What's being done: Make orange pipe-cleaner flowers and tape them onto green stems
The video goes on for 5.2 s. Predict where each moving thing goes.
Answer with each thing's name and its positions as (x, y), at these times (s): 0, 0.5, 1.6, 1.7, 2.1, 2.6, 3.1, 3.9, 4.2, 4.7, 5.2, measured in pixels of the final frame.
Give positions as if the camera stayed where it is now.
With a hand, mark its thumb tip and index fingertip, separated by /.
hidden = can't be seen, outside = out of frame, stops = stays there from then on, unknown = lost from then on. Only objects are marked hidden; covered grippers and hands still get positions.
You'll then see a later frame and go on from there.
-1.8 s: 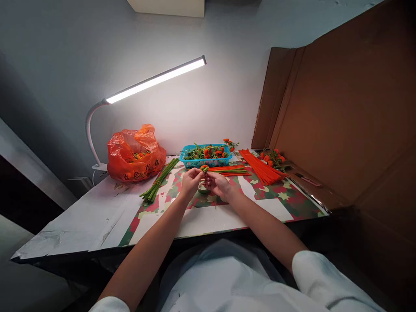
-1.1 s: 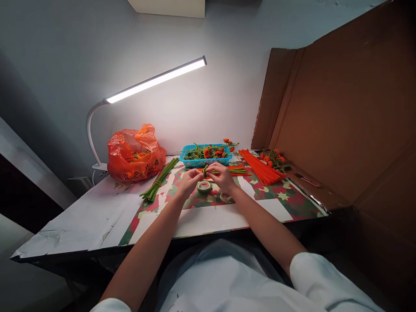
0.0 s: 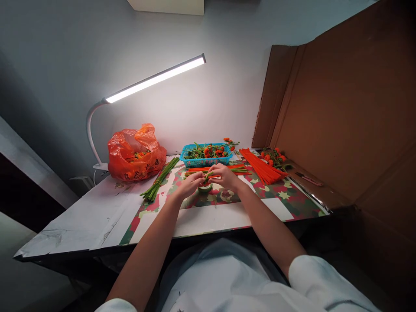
orange pipe-cleaner flower with green stem: (206, 178) (207, 176) (204, 169) (204, 169) (204, 170) (206, 173) (204, 171) stops
left hand: (207, 179)/(203, 182) (206, 178)/(202, 182) (206, 172)/(201, 177) (206, 172)/(201, 177) (205, 173)/(201, 178) (204, 175)/(202, 179) (204, 172)/(203, 170) (204, 171)/(203, 170) (202, 169)/(201, 168) (204, 171)/(203, 170) (203, 170)/(202, 166)
right hand: (207, 181)/(205, 180) (207, 181)/(208, 179) (205, 175)/(204, 173) (205, 174)/(204, 173) (207, 173)/(206, 175) (207, 174)/(209, 177) (207, 173)/(207, 176) (208, 171)/(208, 177) (205, 173)/(205, 172) (205, 173)/(204, 176) (208, 170)/(206, 170)

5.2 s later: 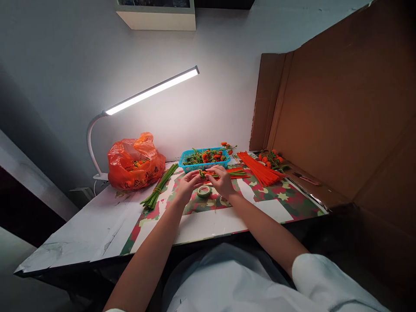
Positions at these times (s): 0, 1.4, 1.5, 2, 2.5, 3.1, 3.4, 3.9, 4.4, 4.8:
left hand: (202, 175)/(201, 171) (205, 180)/(203, 179) (206, 181)/(203, 180) (203, 178)/(200, 176) (206, 179)/(203, 171) (198, 172)/(203, 174) (197, 173)/(199, 182) (203, 174)/(198, 182) (203, 178)/(201, 172) (204, 177)/(202, 177)
right hand: (207, 174)/(205, 175) (206, 178)/(207, 181) (207, 178)/(207, 182) (205, 175)/(206, 172) (205, 176)/(206, 174) (206, 178)/(209, 183) (204, 181)/(208, 186) (204, 181)/(208, 186) (206, 176)/(212, 180) (208, 176)/(213, 181)

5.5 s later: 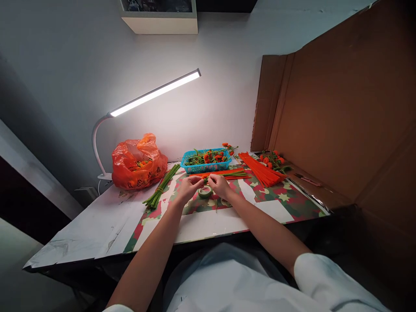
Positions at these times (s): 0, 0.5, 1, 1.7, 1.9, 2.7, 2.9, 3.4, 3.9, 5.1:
orange pipe-cleaner flower with green stem: (205, 179) (205, 178) (207, 181) (193, 175) (193, 175) (203, 183) (205, 185) (205, 187) stops
left hand: (206, 180)/(206, 182) (204, 177)/(204, 174) (205, 183)/(205, 183) (194, 175)/(194, 178) (194, 175)/(194, 177) unknown
right hand: (209, 180)/(215, 184) (206, 181)/(209, 186) (209, 182)/(205, 183) (212, 199)/(208, 197) (213, 197)/(212, 195) (207, 199)/(208, 198) (207, 191)/(207, 193) (207, 190)/(207, 193) (207, 191)/(209, 195) (207, 190)/(204, 190)

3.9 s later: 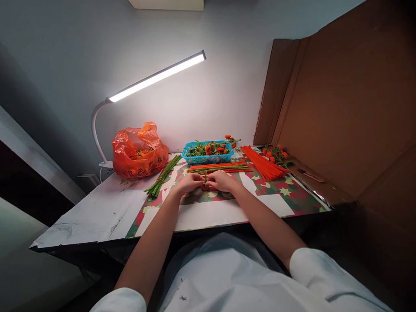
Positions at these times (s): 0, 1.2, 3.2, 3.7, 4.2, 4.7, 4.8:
left hand: (207, 183)/(204, 185) (206, 184)/(200, 186) (205, 174)/(201, 175) (206, 179)/(204, 180) stops
right hand: (207, 183)/(210, 186) (208, 181)/(205, 182) stops

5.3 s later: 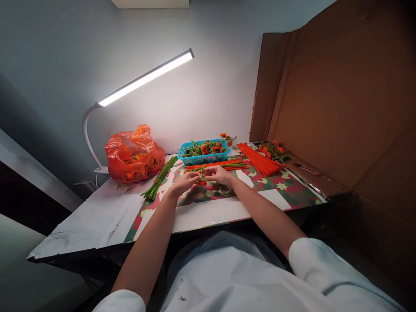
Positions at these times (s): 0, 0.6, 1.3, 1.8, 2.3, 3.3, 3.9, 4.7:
left hand: (204, 177)/(201, 182) (205, 177)/(201, 180) (206, 178)/(203, 181) (202, 176)/(201, 181) (207, 178)/(203, 177) (205, 174)/(203, 172) (205, 176)/(204, 179) (202, 176)/(203, 177)

